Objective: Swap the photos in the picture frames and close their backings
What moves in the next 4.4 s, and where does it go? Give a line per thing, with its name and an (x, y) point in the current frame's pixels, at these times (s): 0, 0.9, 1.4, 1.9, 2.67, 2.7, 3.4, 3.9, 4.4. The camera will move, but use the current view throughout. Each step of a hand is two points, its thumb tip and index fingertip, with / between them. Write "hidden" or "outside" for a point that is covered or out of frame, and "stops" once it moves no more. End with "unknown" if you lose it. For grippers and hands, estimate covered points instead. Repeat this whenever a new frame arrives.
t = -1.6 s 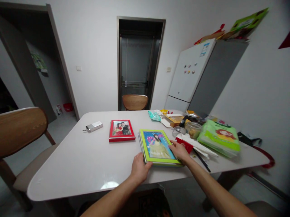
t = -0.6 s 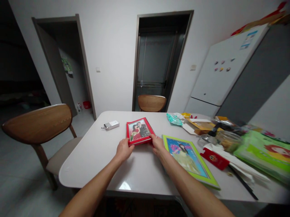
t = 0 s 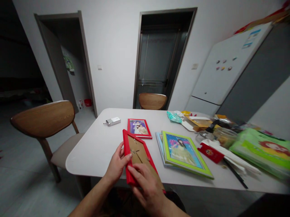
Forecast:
red picture frame: (141, 160) (136, 162) (136, 162) (135, 160) (137, 161) (136, 161) (137, 160) (139, 163) (137, 161)
brown backing board with stand: (142, 159) (136, 161) (135, 161) (134, 160) (135, 160) (134, 160) (135, 159) (121, 153) (100, 158)
left hand: (130, 153)/(125, 141) (121, 162)/(121, 149) (121, 161)/(120, 148) (121, 162)/(119, 149) (122, 161)/(120, 148) (122, 161)/(120, 148) (123, 160)/(121, 151) (112, 148)/(112, 151) (93, 151)/(92, 148)
right hand: (135, 185)/(127, 168) (147, 156)/(145, 158) (144, 153)/(143, 153) (125, 152)/(126, 153) (137, 164)/(132, 157) (139, 168)/(133, 162) (139, 163)/(136, 155) (137, 152)/(136, 145) (150, 157)/(147, 149)

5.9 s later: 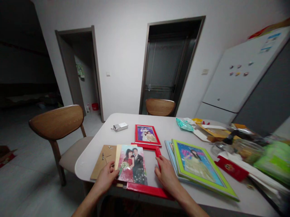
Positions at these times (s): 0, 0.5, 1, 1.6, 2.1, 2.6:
photo of couple in red dress and dark suit: (132, 164) (129, 163) (137, 160) (146, 162) (162, 171) (149, 165)
left hand: (120, 169)/(118, 163) (125, 164)/(124, 162) (130, 160)/(130, 158) (137, 160)/(136, 161) (149, 169)/(151, 163) (136, 167)/(136, 161)
right hand: (157, 167)/(155, 158) (141, 161)/(137, 155) unknown

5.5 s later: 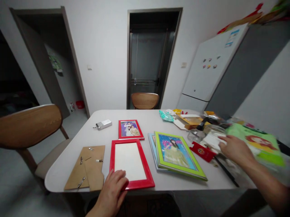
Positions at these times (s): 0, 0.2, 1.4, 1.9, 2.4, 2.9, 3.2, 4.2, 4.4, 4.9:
red picture frame: (130, 162) (128, 163) (120, 168) (121, 167) (122, 167) (123, 168) (123, 168) (121, 170) (121, 169) (119, 170)
brown backing board with stand: (87, 167) (87, 167) (128, 162) stops
white paper towel: (217, 142) (228, 148) stops
left hand: (123, 189)/(129, 181) (123, 191)/(130, 183) (122, 183)/(122, 172) (125, 192)/(123, 178) (125, 193)/(121, 184) (125, 193)/(121, 183) (125, 194)/(121, 185) stops
right hand: (218, 137)/(214, 138) (176, 153)/(170, 150) (138, 175)/(133, 163) (135, 174)/(133, 166) (135, 161)/(135, 159) (136, 162)/(135, 163) (135, 164)/(136, 165) (133, 166)/(131, 165) (126, 184)/(122, 184) (119, 162)/(117, 161)

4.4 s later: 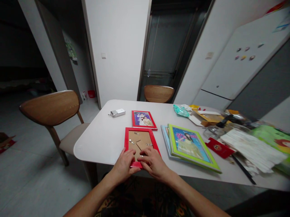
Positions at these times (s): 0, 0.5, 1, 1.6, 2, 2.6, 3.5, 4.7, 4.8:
red picture frame: (142, 147) (141, 148) (141, 148) (141, 148) (143, 148) (183, 134) (188, 139) (184, 134) (184, 134)
red picture frame: (144, 119) (144, 119) (144, 119) (144, 119) (144, 119) (144, 119) (144, 119) (141, 145) (141, 147)
photo of couple in red dress and dark suit: hidden hidden hidden hidden hidden (184, 133) (188, 138) (184, 133) (184, 133)
purple wedding photo: (144, 119) (144, 119) (144, 119) (144, 119) (144, 119) (144, 119) (144, 119) (141, 144) (141, 145)
left hand: (140, 170)/(136, 163) (139, 170)/(136, 164) (138, 171)/(137, 160) (137, 171)/(138, 159) (140, 169)/(143, 158) (176, 142)/(164, 129) (178, 157)/(172, 137) (144, 174)/(144, 156) (143, 170)/(144, 158)
right hand: (141, 162)/(138, 161) (135, 144)/(132, 144) (132, 142)/(130, 141) (137, 130)/(138, 132) (155, 132)/(153, 132) (192, 138)/(186, 136) (197, 140)/(193, 138) (156, 144)/(155, 138) (158, 144)/(157, 138)

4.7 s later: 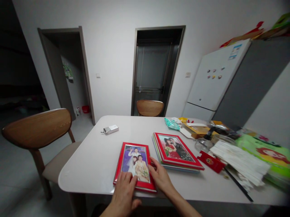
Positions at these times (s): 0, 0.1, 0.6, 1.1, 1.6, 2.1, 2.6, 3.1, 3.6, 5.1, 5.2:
red picture frame: (135, 166) (135, 168) (129, 159) (131, 164) (131, 164) (132, 164) (133, 165) (134, 167) (135, 166) (137, 166) hidden
brown backing board with stand: hidden hidden (129, 160) (130, 163) (130, 163) (130, 163) (131, 164) (132, 165) (133, 165) (100, 167) (97, 167)
left hand: (139, 203)/(138, 179) (137, 198)/(138, 182) (128, 175)/(124, 165) (116, 183)/(112, 170) (123, 189)/(123, 180) (123, 188)/(122, 183) (123, 188)/(121, 182) (124, 190)/(123, 184) (125, 190)/(124, 183) (96, 167)/(92, 156) (107, 169)/(105, 157)
right hand: (149, 165)/(148, 156) (151, 164)/(150, 156) (138, 164)/(138, 156) (142, 168)/(138, 163) (131, 177)/(127, 176) (122, 161)/(121, 161) (142, 160)/(140, 158) (134, 151)/(133, 152) (134, 159)/(135, 154) (150, 164)/(149, 152) unknown

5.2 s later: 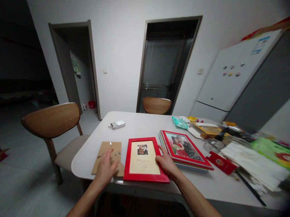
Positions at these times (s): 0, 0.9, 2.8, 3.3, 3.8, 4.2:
left hand: (116, 161)/(114, 150) (114, 161)/(110, 149) (136, 167)/(135, 156) (138, 175)/(139, 166) stops

